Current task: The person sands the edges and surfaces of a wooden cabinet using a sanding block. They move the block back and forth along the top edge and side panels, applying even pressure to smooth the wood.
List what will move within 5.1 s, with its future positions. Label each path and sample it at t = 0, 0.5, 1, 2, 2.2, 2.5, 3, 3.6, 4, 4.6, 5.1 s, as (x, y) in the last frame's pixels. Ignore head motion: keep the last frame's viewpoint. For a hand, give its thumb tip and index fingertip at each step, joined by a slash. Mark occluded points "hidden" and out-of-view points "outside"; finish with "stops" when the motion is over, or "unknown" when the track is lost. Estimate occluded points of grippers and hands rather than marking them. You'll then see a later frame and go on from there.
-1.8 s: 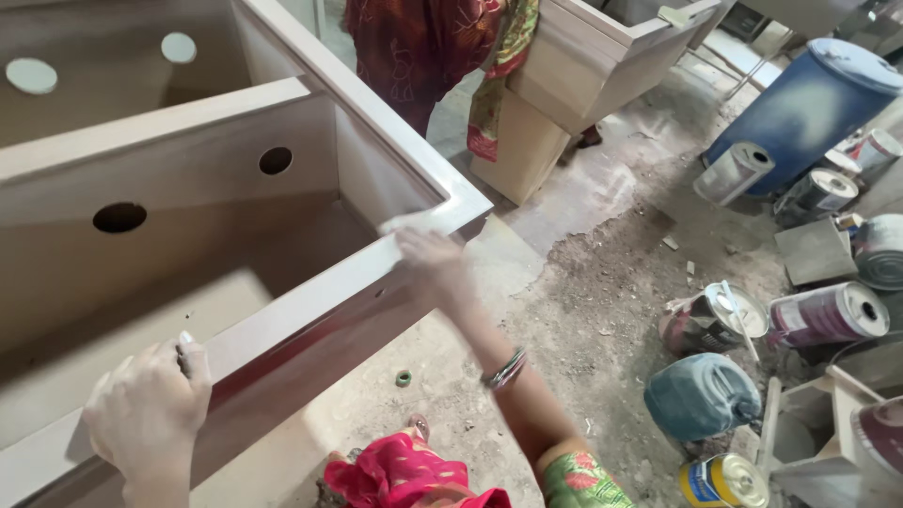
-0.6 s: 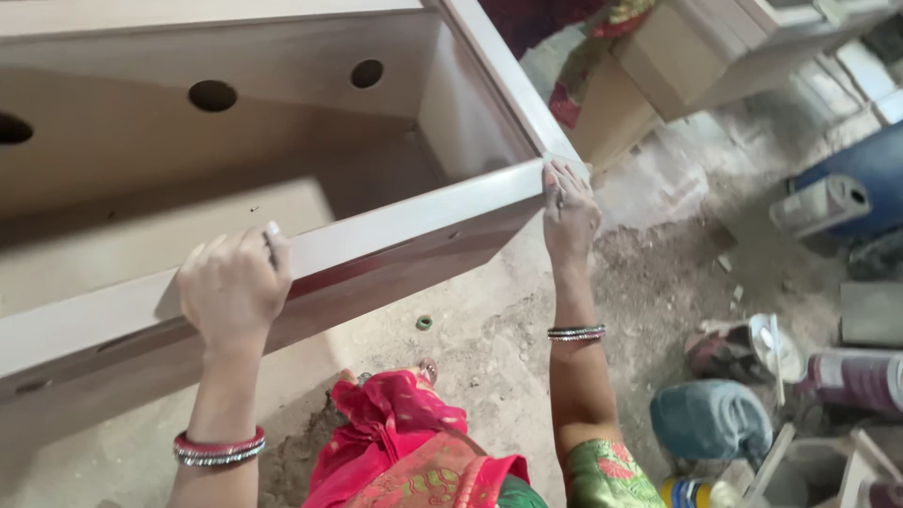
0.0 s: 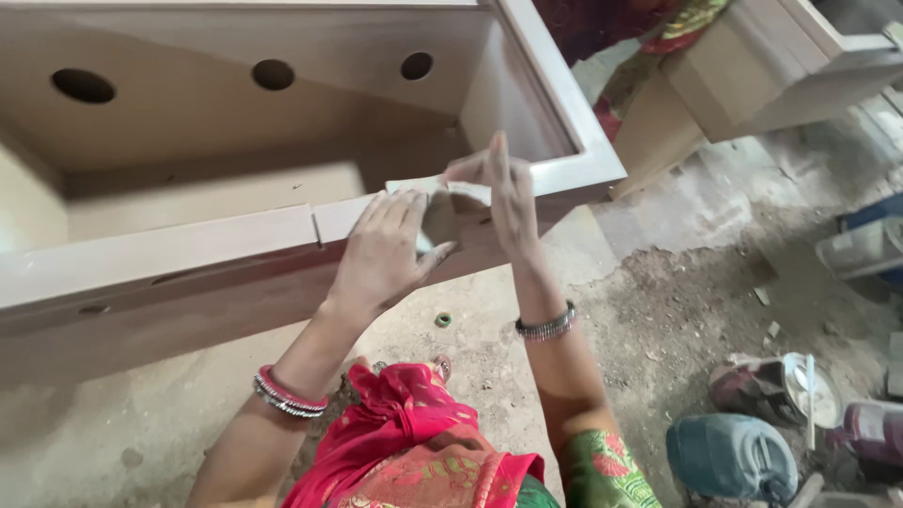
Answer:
folded pale sandpaper pad: (415, 206) (429, 215) (101, 268) (24, 261) outside (4, 257) (422, 210) (446, 202) (389, 209) (439, 195) (486, 198)
left hand: (450, 243)/(419, 185) (440, 231)/(439, 181) (185, 272)/(137, 231) (79, 259)/(52, 223) outside (53, 255)/(43, 221) (448, 228)/(439, 195) (470, 224)/(463, 189) (419, 237)/(417, 201) (461, 223)/(461, 186) (505, 226)/(508, 190)
right hand: (489, 141)/(452, 171) (465, 137)/(479, 168) (476, 129)/(485, 147) (478, 116)/(493, 132) (476, 117)/(493, 129) (477, 114)/(490, 127) (472, 123)/(492, 140) (467, 127)/(486, 147) (465, 129)/(472, 140) (540, 128)/(535, 126) (542, 151)/(542, 128)

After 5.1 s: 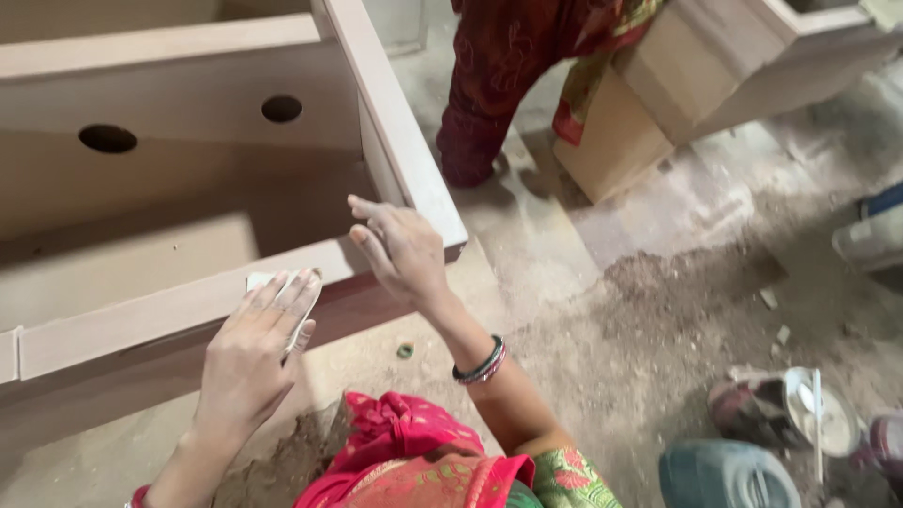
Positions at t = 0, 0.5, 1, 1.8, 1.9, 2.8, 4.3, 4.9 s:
folded pale sandpaper pad: (281, 296) (363, 270) (414, 280) (418, 305) (444, 295) (394, 131) (378, 119) (367, 91)
left hand: (313, 326)/(315, 280) (376, 302)/(382, 267) (428, 302)/(406, 233) (386, 397)/(421, 314) (427, 398)/(442, 335) (434, 217)/(384, 181) (427, 240)/(366, 203) (403, 261)/(355, 233)
right hand: (357, 229)/(358, 200) (425, 219)/(401, 178) (433, 324)/(425, 224) (427, 362)/(449, 300) (464, 328)/(468, 282) (403, 137)/(389, 119) (390, 125)/(369, 113) (376, 100)/(356, 84)

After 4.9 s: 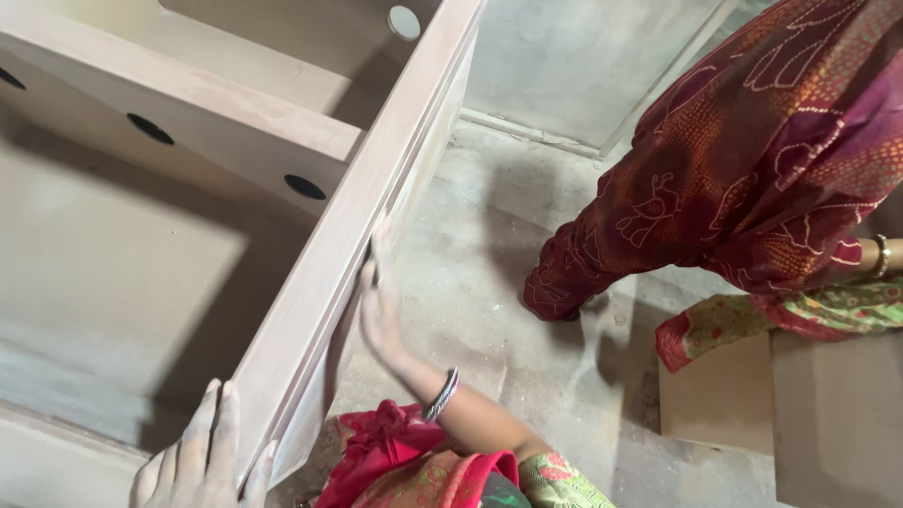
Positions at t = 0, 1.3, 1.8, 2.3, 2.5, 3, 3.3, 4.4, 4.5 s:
folded pale sandpaper pad: (381, 237) (411, 161) (291, 359) (245, 378) (272, 351) (270, 428) (288, 361) outside (121, 482)
right hand: (373, 257)/(383, 220) (398, 189)/(402, 152) (327, 376)/(267, 360) (304, 404)/(253, 384) (301, 379)/(250, 366) (307, 457)/(248, 437) (286, 403)/(260, 353) outside/(137, 490) outside/(102, 476)

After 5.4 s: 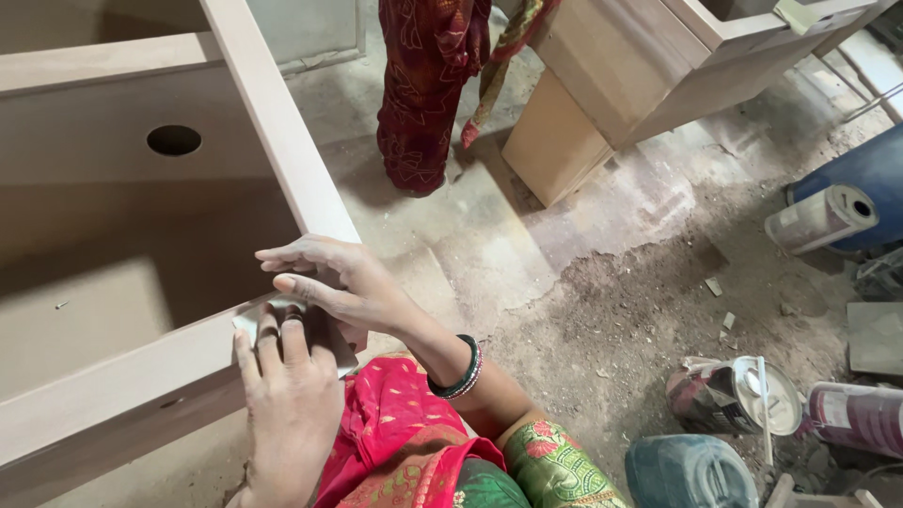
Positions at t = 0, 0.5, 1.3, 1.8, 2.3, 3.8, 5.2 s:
folded pale sandpaper pad: (289, 333) (274, 339) (97, 402) (257, 347) (304, 319) outside (37, 280)
left hand: (317, 359)/(303, 350) (299, 379)/(283, 335) (181, 397)/(135, 366) (274, 372)/(253, 333) (316, 354)/(302, 318) (33, 416)/(20, 382) (36, 281)/(28, 264)
right hand: (281, 284)/(264, 258) (292, 285)/(277, 262) (277, 310)/(266, 280) (295, 285)/(280, 260) (293, 279)/(283, 250) (273, 257)/(270, 229) (209, 172)/(230, 165)

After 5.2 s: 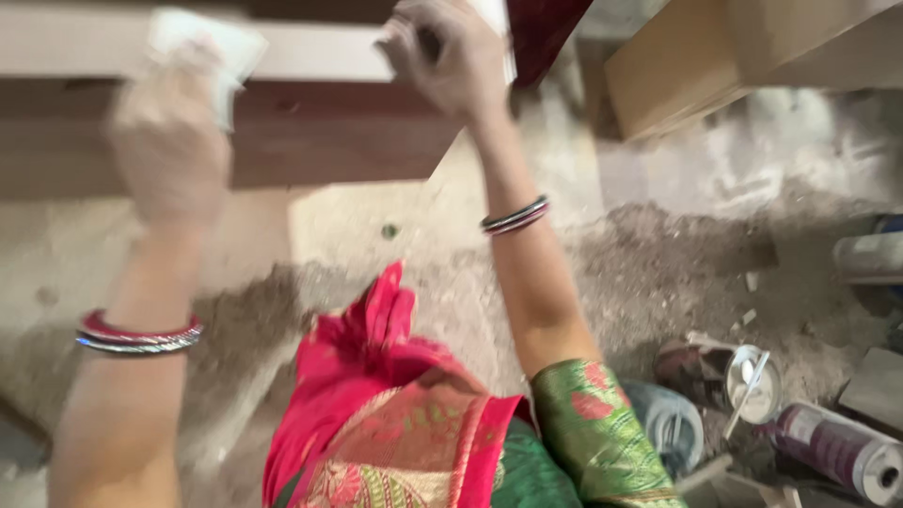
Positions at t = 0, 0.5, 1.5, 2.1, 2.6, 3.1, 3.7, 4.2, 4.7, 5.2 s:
folded pale sandpaper pad: (205, 59) (231, 84) (288, 139) (98, 100) outside outside (153, 62) (135, 67) (214, 102) (228, 81)
left hand: (203, 59)/(200, 35) (18, 171)/(25, 170) (235, 160)/(239, 140) unknown

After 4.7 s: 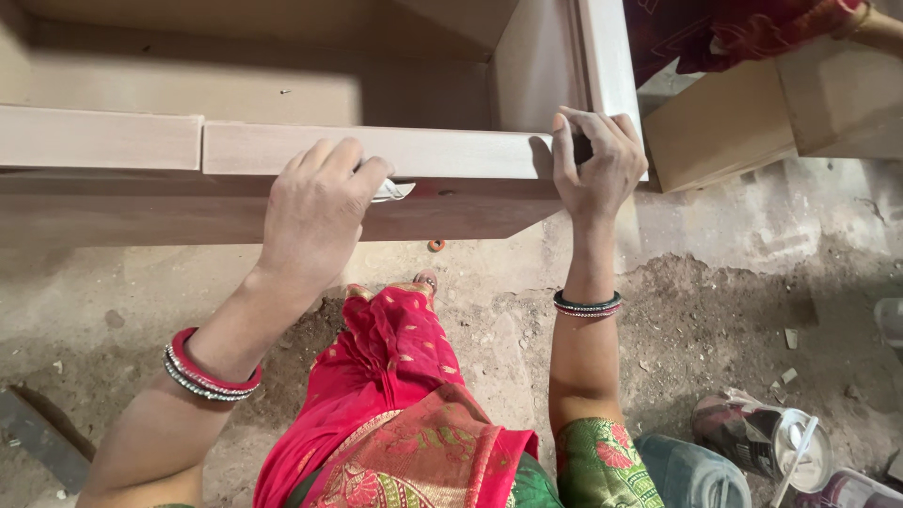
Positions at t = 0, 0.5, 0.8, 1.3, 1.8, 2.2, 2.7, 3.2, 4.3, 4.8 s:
folded pale sandpaper pad: (388, 189) (397, 172) (484, 176) (398, 172) (558, 173) (395, 174) (423, 176) (443, 182) (513, 183) (466, 188)
left hand: (354, 189)/(378, 173) (399, 182)/(402, 168) (480, 181)/(490, 175) (408, 161)/(391, 166) (555, 174)/(557, 165) (407, 161)/(398, 160) (440, 162)/(433, 166) (460, 167)/(458, 173) (507, 190)/(519, 188) (473, 180)/(473, 180)
right hand: (560, 117)/(565, 110) (545, 121)/(554, 112) (528, 134)/(531, 119) (560, 130)/(553, 117) (561, 125)/(556, 112) (563, 124)/(557, 108) (558, 124)/(554, 110) (559, 125)/(557, 108) (554, 131)/(553, 112) (564, 115)/(546, 111)

